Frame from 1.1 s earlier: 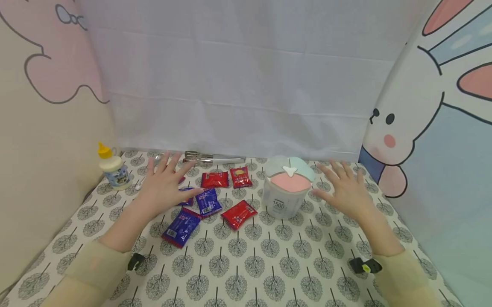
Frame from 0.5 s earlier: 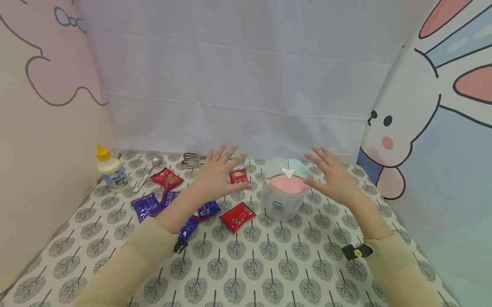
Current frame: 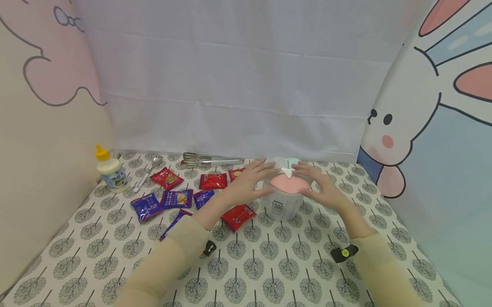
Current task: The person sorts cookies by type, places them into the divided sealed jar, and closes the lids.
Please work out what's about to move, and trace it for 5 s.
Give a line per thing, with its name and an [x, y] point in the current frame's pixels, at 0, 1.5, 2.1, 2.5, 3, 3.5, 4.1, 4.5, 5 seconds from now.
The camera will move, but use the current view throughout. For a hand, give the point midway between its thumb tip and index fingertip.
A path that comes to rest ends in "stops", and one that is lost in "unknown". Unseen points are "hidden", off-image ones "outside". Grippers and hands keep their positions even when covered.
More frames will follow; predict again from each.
red cookie packet: [238, 217] [238, 217] [238, 217] [237, 218] [238, 206] [268, 164] [287, 173] [281, 203] [281, 203]
left hand: [276, 180] [277, 168] [245, 201] [241, 212] [243, 199] [263, 156] [283, 167] [273, 169] [245, 169]

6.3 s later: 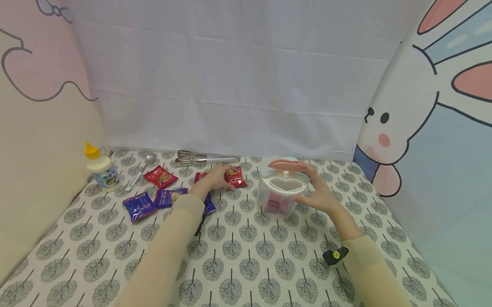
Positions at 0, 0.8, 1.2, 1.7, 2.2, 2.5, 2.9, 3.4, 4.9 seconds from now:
red cookie packet: [236, 177] [238, 160] [247, 149] [276, 162] [288, 178] [287, 185] hidden hidden hidden
red cookie packet: [202, 177] [202, 177] [202, 177] [202, 177] [202, 177] [202, 177] [202, 177] [202, 177] [219, 159]
left hand: [235, 179] [237, 158] [246, 148] [278, 162] [285, 182] [283, 193] [264, 185] [218, 173] [223, 159]

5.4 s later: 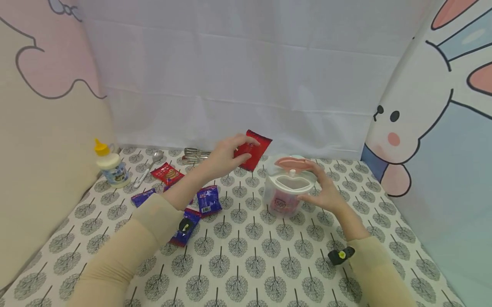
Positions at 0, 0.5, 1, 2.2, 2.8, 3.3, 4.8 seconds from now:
red cookie packet: [253, 150] [289, 164] [298, 169] [292, 186] stops
red cookie packet: [167, 175] [167, 175] [167, 175] [167, 175] [167, 175] [169, 175] [191, 141]
left hand: [254, 150] [288, 163] [296, 171] [268, 182] [189, 161] [166, 168] [190, 140]

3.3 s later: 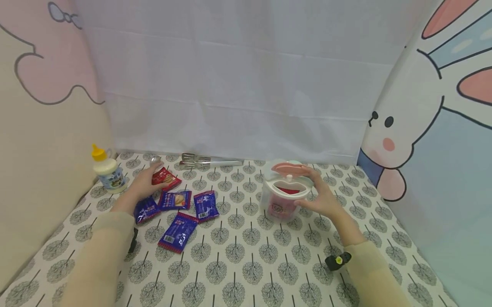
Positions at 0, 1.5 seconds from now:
red cookie packet: [166, 179] [188, 145]
left hand: [163, 173] [188, 144]

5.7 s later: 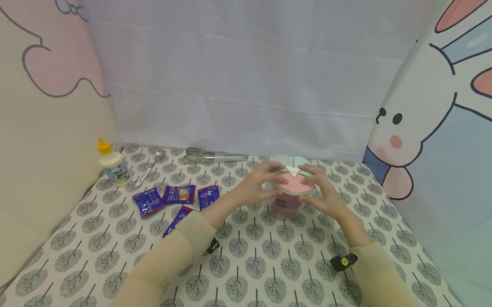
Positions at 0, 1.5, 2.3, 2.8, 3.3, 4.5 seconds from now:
clear divided jar with pastel flip lids: [290, 188] [286, 189] [286, 190] [286, 190] [281, 186] [279, 186]
left hand: [283, 187] [267, 190] [271, 175] [272, 175] [270, 174] [267, 177]
right hand: [299, 192] [301, 180] [300, 181] [296, 185] [299, 179] [292, 177]

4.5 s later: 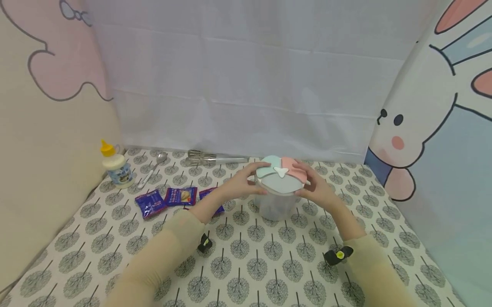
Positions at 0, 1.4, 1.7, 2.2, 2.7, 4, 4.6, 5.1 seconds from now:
blue cookie packet: [211, 200] [211, 200] [211, 200] [211, 200] [211, 200] [244, 172] [284, 163] [285, 180]
left hand: [268, 178] [272, 173] [271, 169] [256, 174] [217, 193] [245, 167] [283, 160] [284, 184]

